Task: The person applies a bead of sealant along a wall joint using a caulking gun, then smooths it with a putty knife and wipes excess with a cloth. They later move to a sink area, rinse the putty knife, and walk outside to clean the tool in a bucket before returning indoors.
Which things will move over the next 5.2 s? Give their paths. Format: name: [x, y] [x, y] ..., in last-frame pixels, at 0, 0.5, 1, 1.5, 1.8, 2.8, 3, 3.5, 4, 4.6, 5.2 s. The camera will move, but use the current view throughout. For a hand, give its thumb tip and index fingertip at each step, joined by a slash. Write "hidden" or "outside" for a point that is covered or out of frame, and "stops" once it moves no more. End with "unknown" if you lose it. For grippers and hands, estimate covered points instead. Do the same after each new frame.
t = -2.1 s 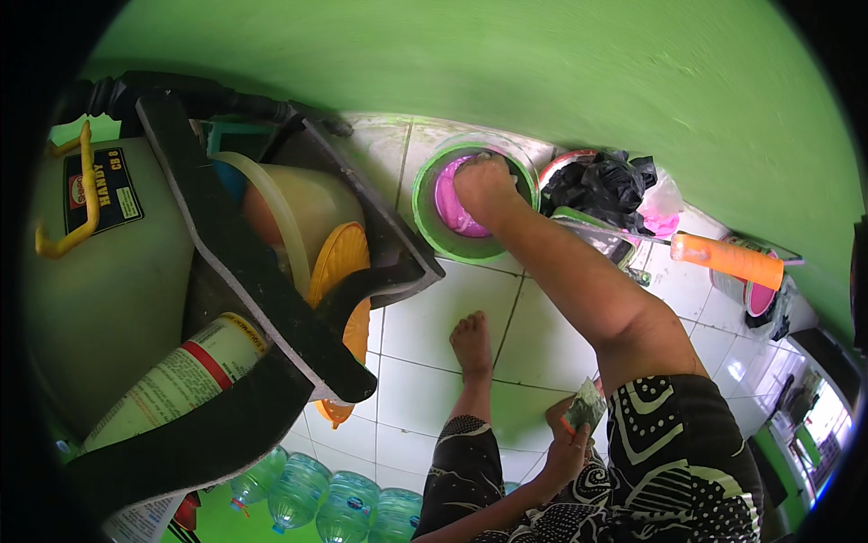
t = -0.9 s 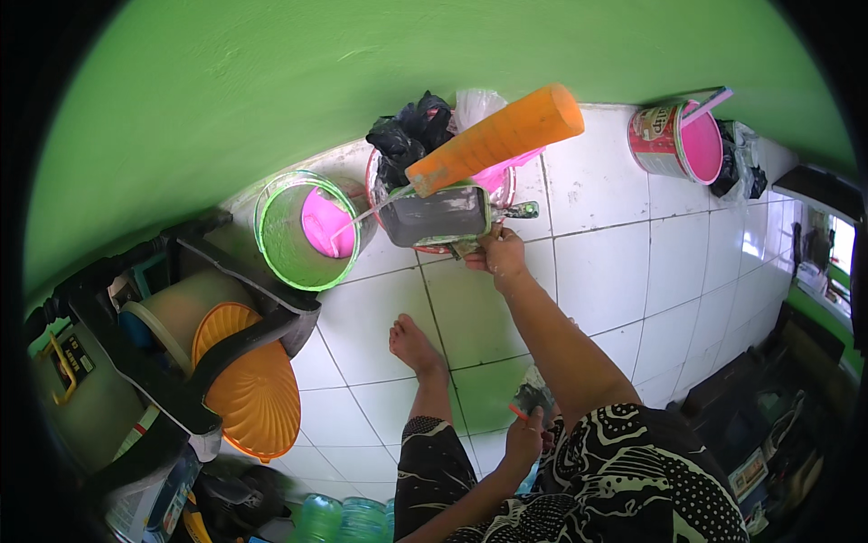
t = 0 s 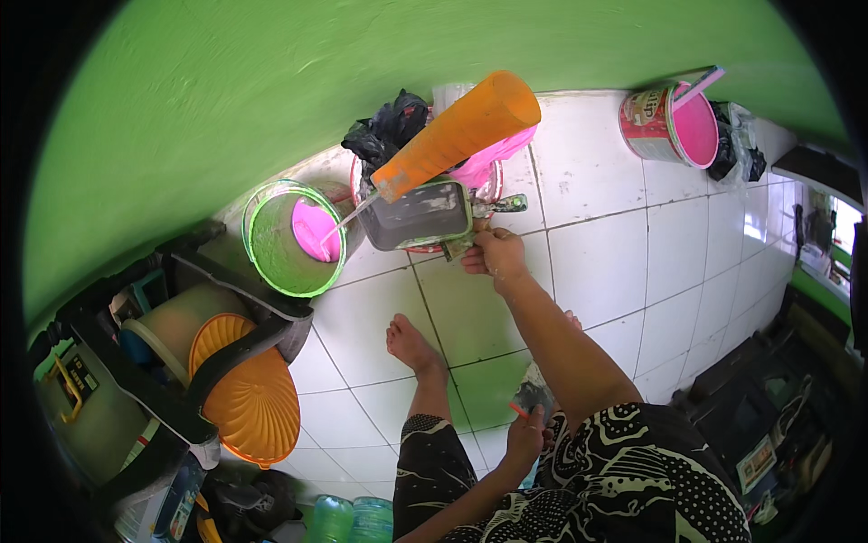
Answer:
metal scraper with orange grip: [532, 395] [534, 392] [521, 389] [538, 377] [679, 418] hidden hidden hidden hidden hidden hidden
wide rusty scraper with dark green grip: [461, 244] [497, 248] [542, 273] [605, 399] [685, 445] [794, 458] [742, 474] [694, 468] [786, 407] [813, 369] [828, 341]
left hand: [539, 406]/[544, 414] [539, 408]/[541, 408] [522, 400]/[527, 412] [544, 400]/[564, 391] [677, 459]/[674, 444] unknown
right hand: [477, 238]/[473, 238] [530, 244]/[525, 242] [570, 262]/[562, 252] [619, 386]/[613, 365] [684, 430]/[686, 401] [775, 469]/[780, 455] [722, 481]/[716, 480] [681, 468]/[669, 471] [777, 409]/[769, 411] [776, 374]/[769, 380] [822, 342]/[817, 349]

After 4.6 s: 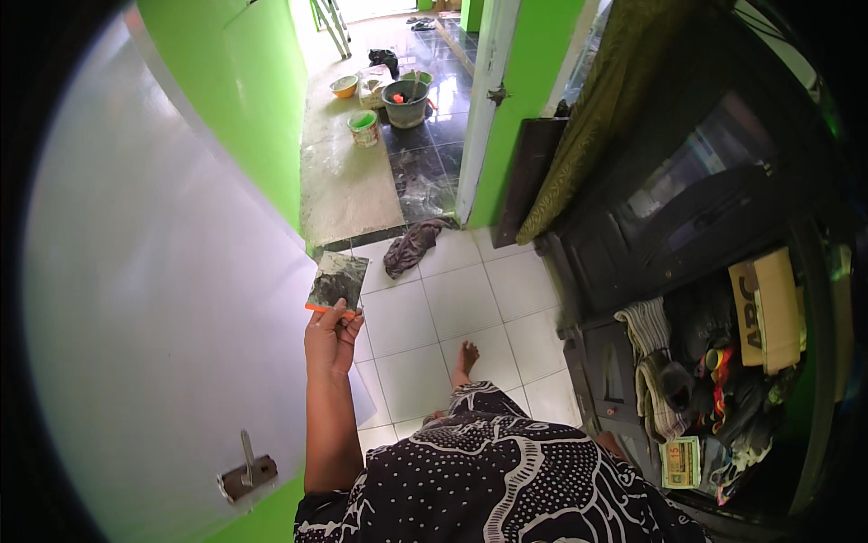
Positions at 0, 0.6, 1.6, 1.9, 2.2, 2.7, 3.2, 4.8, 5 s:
metal scraper with orange grip: [338, 285] [282, 213] [318, 91] [322, 88] [354, 62] [365, 44] [376, 43] [433, 5] [433, 4]
wide rusty scraper with dark green grip: [598, 368] [566, 269] [505, 225] [504, 210] [483, 196] [453, 176] [462, 153] hidden hidden
left hand: [340, 302]/[339, 302] [276, 221]/[279, 224] [314, 95]/[313, 97] [318, 91]/[317, 92] [350, 65]/[349, 66] [357, 46]/[358, 47] [371, 44]/[371, 45] [434, 5]/[433, 8] [433, 4]/[433, 6]
right hand: [587, 440]/[593, 441] [563, 282]/[576, 281] [505, 231]/[516, 235] [500, 215]/[509, 221] [483, 233]/[489, 241] [443, 178]/[452, 185] [456, 152]/[462, 159] [534, 84]/[536, 88] [531, 75]/[533, 79]

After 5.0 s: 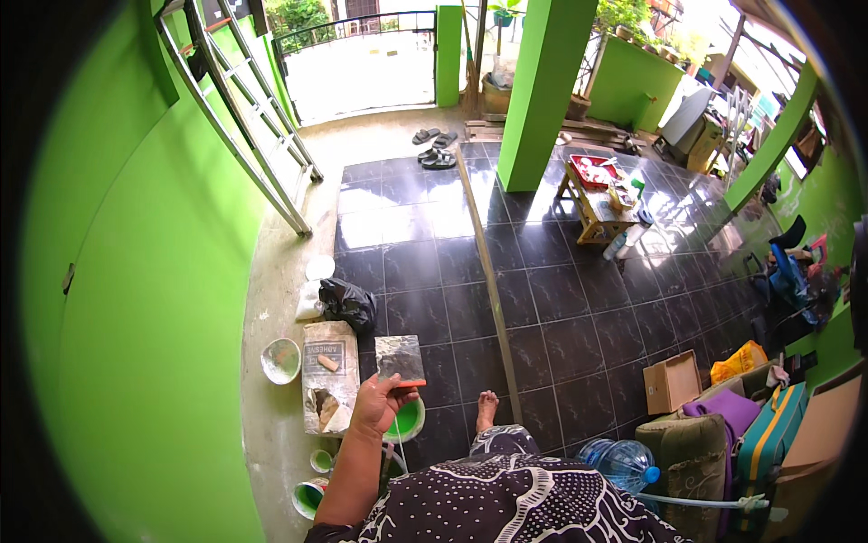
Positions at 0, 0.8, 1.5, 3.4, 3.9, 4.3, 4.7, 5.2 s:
metal scraper with orange grip: [399, 362] [352, 202] [373, 110] [400, 46] [446, 35] [477, 33] [491, 36] [498, 41]
wide rusty scraper with dark green grip: hidden [511, 254] [529, 209] [454, 81] [461, 38] [469, 28] [483, 31] [493, 35]
left hand: [394, 372]/[397, 371] [351, 208]/[352, 210] [365, 114]/[364, 116] [398, 46]/[399, 48] [443, 35]/[446, 37] [473, 35]/[475, 35] [487, 38]/[490, 39] [494, 42]/[497, 43]
right hand: [586, 478]/[587, 476] [520, 260]/[520, 260] [522, 215]/[526, 220] [453, 81]/[457, 84] [461, 39]/[462, 37] [473, 29]/[473, 27] [487, 32]/[487, 30] [496, 36]/[497, 35]

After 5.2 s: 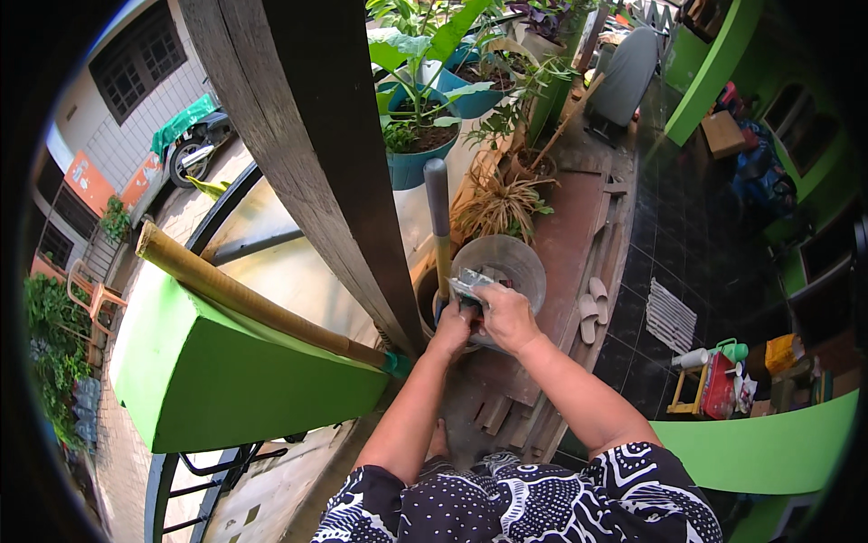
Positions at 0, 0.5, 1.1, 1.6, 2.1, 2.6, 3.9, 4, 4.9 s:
metal scraper with orange grip: [472, 282] [478, 290] [487, 297] [495, 289] [485, 299] [478, 280] [474, 289] [486, 291] [487, 284]
wide rusty scraper with dark green grip: [465, 293] [525, 225] [534, 270] [538, 267] [501, 292] [481, 284] [530, 251] [531, 249] [532, 296]
left hand: [477, 308]/[482, 299] [476, 305]/[475, 297] [477, 308]/[474, 295] [480, 298]/[471, 279] [481, 309]/[480, 293] [480, 295]/[476, 276] [469, 295]/[464, 281] [478, 296]/[474, 284] [480, 287]/[477, 277]
right hand: [492, 300]/[480, 285] [519, 244]/[518, 236] [533, 280]/[535, 276] [533, 278]/[530, 275] [521, 308]/[517, 300] [493, 304]/[491, 297] [540, 254]/[534, 253] [541, 253]/[532, 256] [545, 301]/[544, 305]

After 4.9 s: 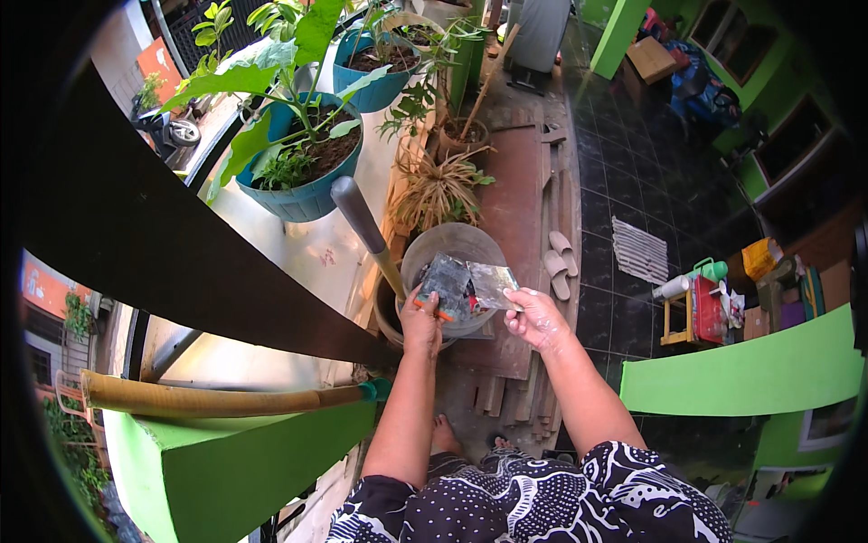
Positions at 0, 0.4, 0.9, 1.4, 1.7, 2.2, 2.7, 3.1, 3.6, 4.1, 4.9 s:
metal scraper with orange grip: [442, 285] [461, 280] [441, 278] [452, 276] [437, 273] [445, 290] [442, 302] [442, 306] [452, 292] [434, 299] [444, 306]
wide rusty scraper with dark green grip: [494, 286] [491, 255] [524, 244] [486, 264] [514, 279] [482, 284] [479, 258] [482, 273] [468, 278] [499, 284] [474, 297]
left hand: [436, 290]/[430, 280] [457, 290]/[451, 277] [435, 286]/[428, 275] [446, 282]/[440, 271] [431, 284]/[426, 273] [438, 314]/[447, 296] [436, 326]/[443, 312] [437, 326]/[444, 313] [442, 317]/[449, 302] [423, 321]/[426, 306] [431, 330]/[433, 322]
right hand: [508, 289]/[509, 293] [494, 256]/[498, 252] [530, 251]/[525, 250] [495, 269]/[494, 275] [528, 279]/[526, 280] [514, 286]/[512, 281] [493, 269]/[498, 265] [494, 277]/[499, 269] [486, 290]/[488, 283] [504, 286]/[510, 279] [501, 298]/[499, 290]

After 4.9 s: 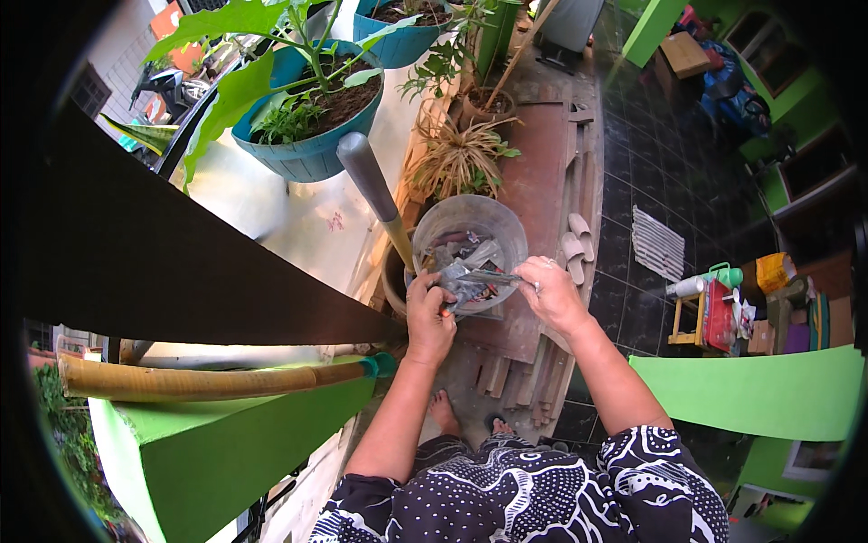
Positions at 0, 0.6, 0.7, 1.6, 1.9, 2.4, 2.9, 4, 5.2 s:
wide rusty scraper with dark green grip: [494, 277] [500, 249] [480, 263] [524, 281] [511, 281] [499, 292] [501, 259] [488, 254] [542, 235]
left hand: [444, 308]/[447, 300] [442, 307]/[447, 301] [439, 307]/[444, 301] [436, 292]/[434, 293] [435, 294]/[433, 297] [440, 292]/[437, 290] [440, 300]/[434, 296] [454, 318]/[451, 316] [459, 301]/[441, 303]
right hand: [523, 280]/[522, 272] [524, 261]/[524, 258] [515, 267]/[515, 263] [533, 274]/[535, 277] [530, 274]/[533, 280] [528, 285]/[533, 279] [515, 269]/[523, 267] [514, 257]/[524, 260] [559, 242]/[556, 246]

